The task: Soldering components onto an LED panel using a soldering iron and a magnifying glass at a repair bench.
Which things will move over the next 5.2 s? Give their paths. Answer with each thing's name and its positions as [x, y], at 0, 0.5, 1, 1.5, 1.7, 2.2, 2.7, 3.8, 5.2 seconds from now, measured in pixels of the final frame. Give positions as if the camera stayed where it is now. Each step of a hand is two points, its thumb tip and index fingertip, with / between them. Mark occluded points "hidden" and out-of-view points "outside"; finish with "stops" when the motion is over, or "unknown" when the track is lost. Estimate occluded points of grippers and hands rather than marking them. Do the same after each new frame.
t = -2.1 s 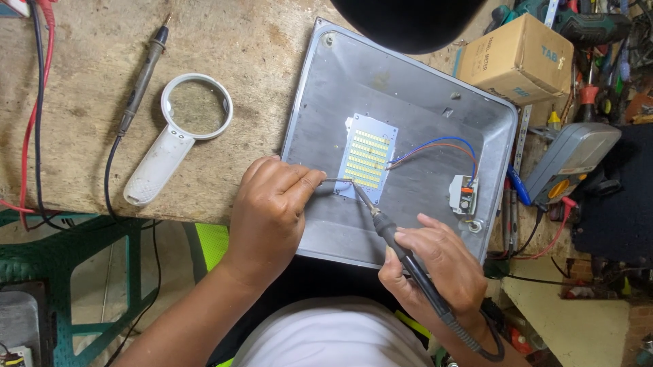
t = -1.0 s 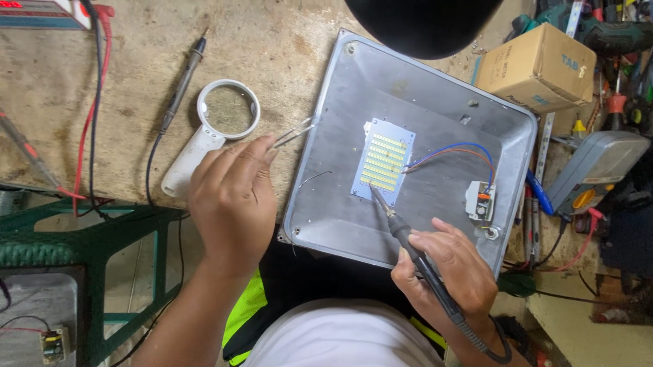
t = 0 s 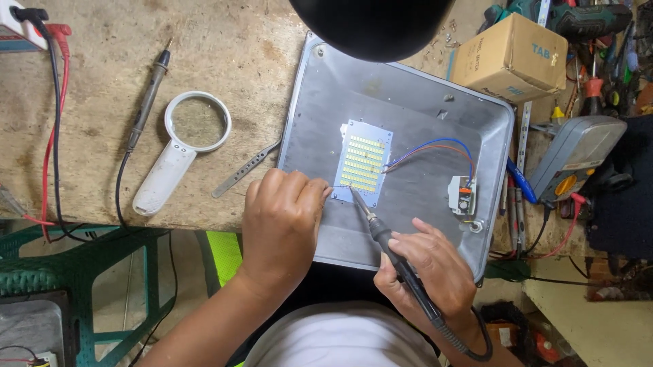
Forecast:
curved metal tweezers: [246, 169] [246, 169] [246, 169] [246, 169] [246, 169] [245, 168] [281, 146] [321, 182] [325, 186]
thin solder wire: [329, 190] [332, 184] [334, 186] [336, 187] [305, 167] hidden hidden hidden hidden
left hand: [328, 189]/[320, 194] [327, 185]/[319, 195] [329, 182]/[320, 200] [334, 184]/[323, 197] [301, 173]/[299, 167] [252, 181]/[239, 164] [268, 154]/[264, 144] [309, 197]/[332, 187] [307, 187]/[328, 185]

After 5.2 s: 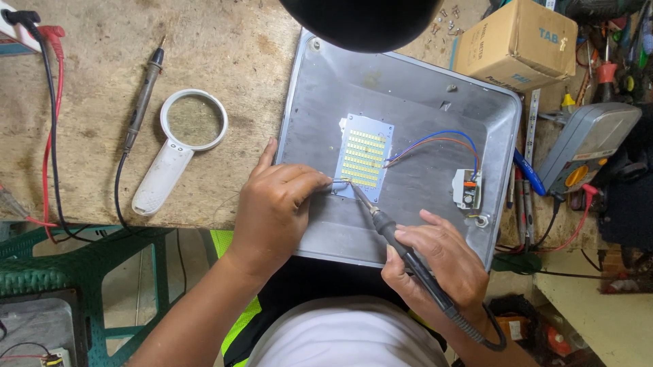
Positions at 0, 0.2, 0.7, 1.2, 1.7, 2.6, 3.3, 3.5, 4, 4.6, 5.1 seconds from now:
black soldering iron: [409, 257] [409, 257] [415, 248] [412, 245] [411, 247] [393, 261] [384, 260] [383, 261] [385, 262] [392, 269] [391, 265]
right hand: [398, 244]/[399, 236] [397, 243]/[399, 235] [401, 235]/[406, 227] [395, 232]/[398, 222] [397, 232]/[394, 225] [383, 249]/[384, 240] [373, 255]/[379, 244] [372, 255]/[377, 246] [374, 253]/[380, 245] [382, 260]/[390, 254] [380, 260]/[387, 249]

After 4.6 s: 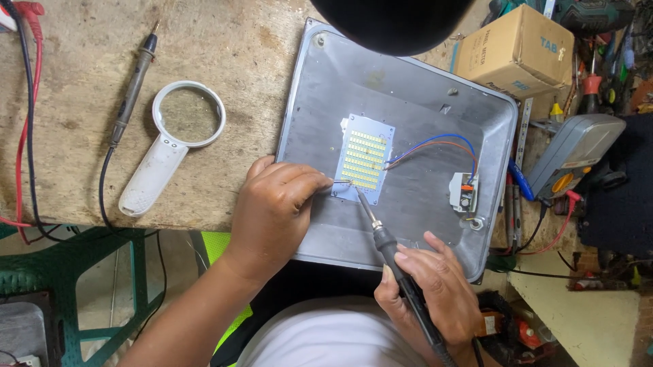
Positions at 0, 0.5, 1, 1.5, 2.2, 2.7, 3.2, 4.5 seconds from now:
black soldering iron: [400, 274] [399, 270] [402, 270] [398, 270] [391, 268] [460, 206] [448, 195] [442, 194]
right hand: [389, 266]/[398, 259] [387, 265]/[395, 254] [389, 267]/[397, 255] [386, 265]/[393, 255] [377, 261]/[388, 251] [434, 205]/[439, 193] [422, 195]/[425, 184] [416, 194]/[418, 183]

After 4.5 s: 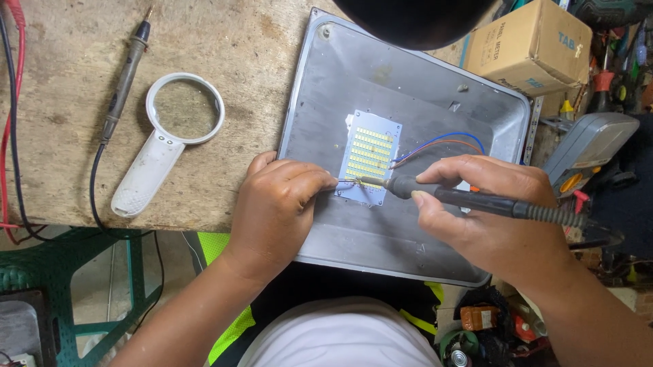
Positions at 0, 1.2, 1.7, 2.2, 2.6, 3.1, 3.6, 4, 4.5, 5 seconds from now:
black soldering iron: [449, 196] [519, 264] [490, 272] [604, 276] [651, 304] outside [500, 246] [496, 240] [520, 221] [510, 240]
curved metal tweezers: [331, 186] [349, 214] [346, 215] [325, 215] [288, 199] [311, 216] [183, 276] [226, 295] outside hidden
thin solder wire: hidden hidden hidden hidden hidden hidden [252, 267] [254, 260] [187, 311] [257, 330]
left hand: [307, 189]/[331, 187] [338, 231]/[350, 224] [337, 230]/[346, 223] [321, 230]/[327, 220] [296, 212]/[287, 200] [316, 216]/[314, 211] [216, 261]/[202, 280] [241, 274]/[242, 276] [137, 355]/outside [195, 331]/outside
right hand: [421, 196]/[423, 184] [517, 270]/[520, 252] [487, 273]/[487, 260] [608, 286]/[612, 272] [636, 282]/[647, 279] outside [498, 257]/[505, 233] [487, 250]/[499, 223] [525, 233]/[522, 211] [517, 256]/[515, 228]

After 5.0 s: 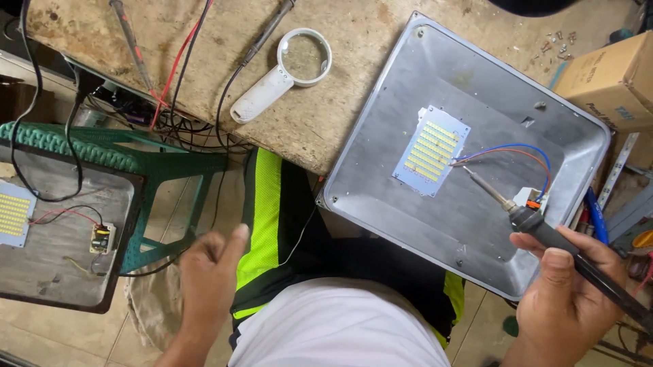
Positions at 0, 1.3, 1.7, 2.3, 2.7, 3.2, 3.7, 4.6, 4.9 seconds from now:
black soldering iron: [554, 241] [526, 181] [527, 176] [521, 158] stops
curved metal tweezers: hidden [215, 207] [269, 216] [359, 181] [365, 188] [365, 188] [366, 188] [316, 107] [388, 169]
thin solder wire: [291, 253] [230, 182] [308, 193] [383, 156] [387, 163] [388, 165] [386, 167] [337, 142] [321, 134]
left hand: [243, 234]/[227, 268] [239, 198]/[234, 203] [295, 198]/[293, 189] [348, 173]/[374, 153] [345, 179]/[378, 156] [347, 178]/[379, 158] [348, 179]/[381, 159] [320, 115]/[318, 96] [364, 177]/[393, 154]
right hand: [558, 253]/[563, 235] [526, 172]/[516, 179] [527, 166]/[516, 176] [513, 146]/[506, 160] [509, 144]/[503, 157] stops

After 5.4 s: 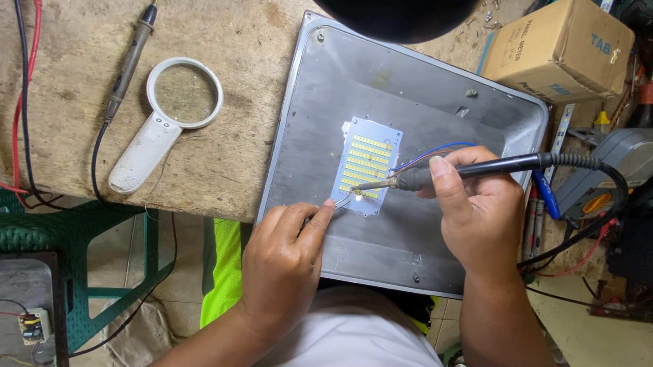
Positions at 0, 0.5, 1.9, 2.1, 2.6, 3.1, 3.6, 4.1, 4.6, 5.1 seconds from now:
black soldering iron: [449, 173] [449, 175] [471, 193] [490, 205] [601, 279] [534, 255] [488, 191] [475, 176] [464, 157] [449, 153]
curved metal tweezers: [326, 210] [328, 207] [215, 180] [201, 190] [230, 240] [141, 164] [200, 171] [188, 168] stops
white magnifying glass: [165, 121] [165, 121] [165, 121] [165, 121] [165, 121] [165, 121] [165, 121] [161, 119] [312, 177] [314, 184]
grey floodlight housing with LED panel: [399, 163] [399, 163] [399, 163] [399, 163] [389, 168] [380, 154] stops
left hand: [313, 224]/[331, 200] [319, 220]/[331, 198] [216, 183]/[210, 163] [203, 193]/[196, 171] [260, 235]/[259, 227] [164, 159]/[150, 146] [195, 174]/[193, 155] [177, 133]/[136, 110] [272, 182]/[292, 157] [305, 197]/[295, 164]
right hand: [439, 162]/[437, 172] [439, 162]/[436, 173] [468, 181]/[465, 188] [498, 195]/[491, 198] [617, 287]/[606, 268] [544, 271]/[542, 244] [480, 201]/[492, 179] [468, 186]/[475, 167] [451, 150]/[451, 152] [435, 152]/[438, 149]

